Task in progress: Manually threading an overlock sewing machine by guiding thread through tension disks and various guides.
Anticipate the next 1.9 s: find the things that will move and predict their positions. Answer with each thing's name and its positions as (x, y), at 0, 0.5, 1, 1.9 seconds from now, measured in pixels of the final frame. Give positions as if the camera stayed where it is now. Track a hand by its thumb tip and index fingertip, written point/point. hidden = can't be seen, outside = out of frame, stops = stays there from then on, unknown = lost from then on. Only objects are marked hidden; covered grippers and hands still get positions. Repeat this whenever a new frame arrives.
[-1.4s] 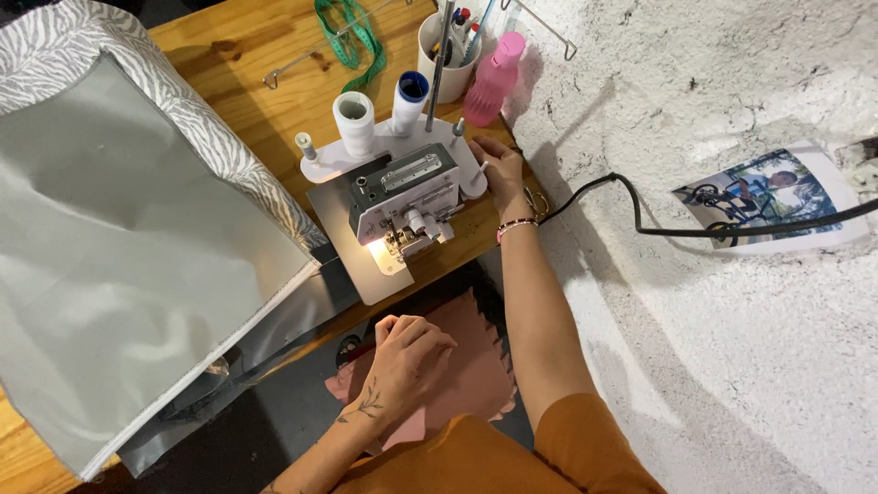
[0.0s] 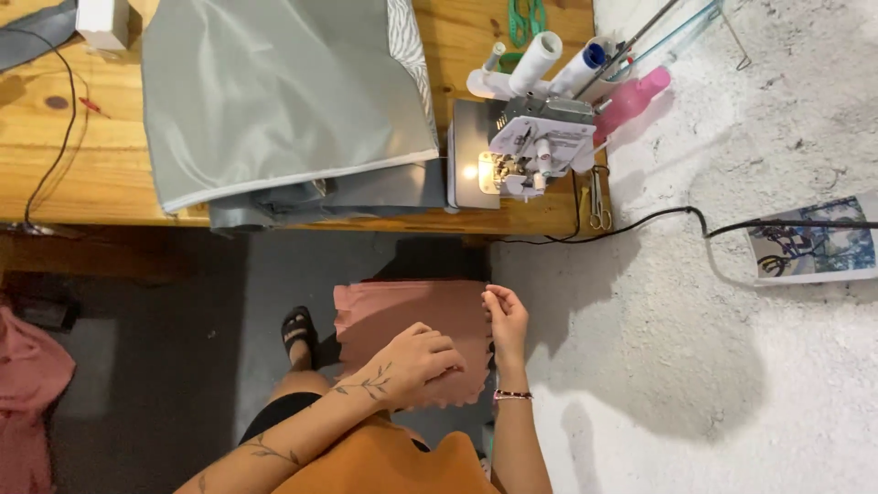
left hand: (455, 367)/(459, 371) (310, 302)/(310, 308) (398, 234)/(405, 226) (301, 234)/(315, 216)
right hand: (488, 294)/(486, 290) (367, 238)/(364, 239) (480, 256)/(474, 255) (454, 224)/(449, 227)

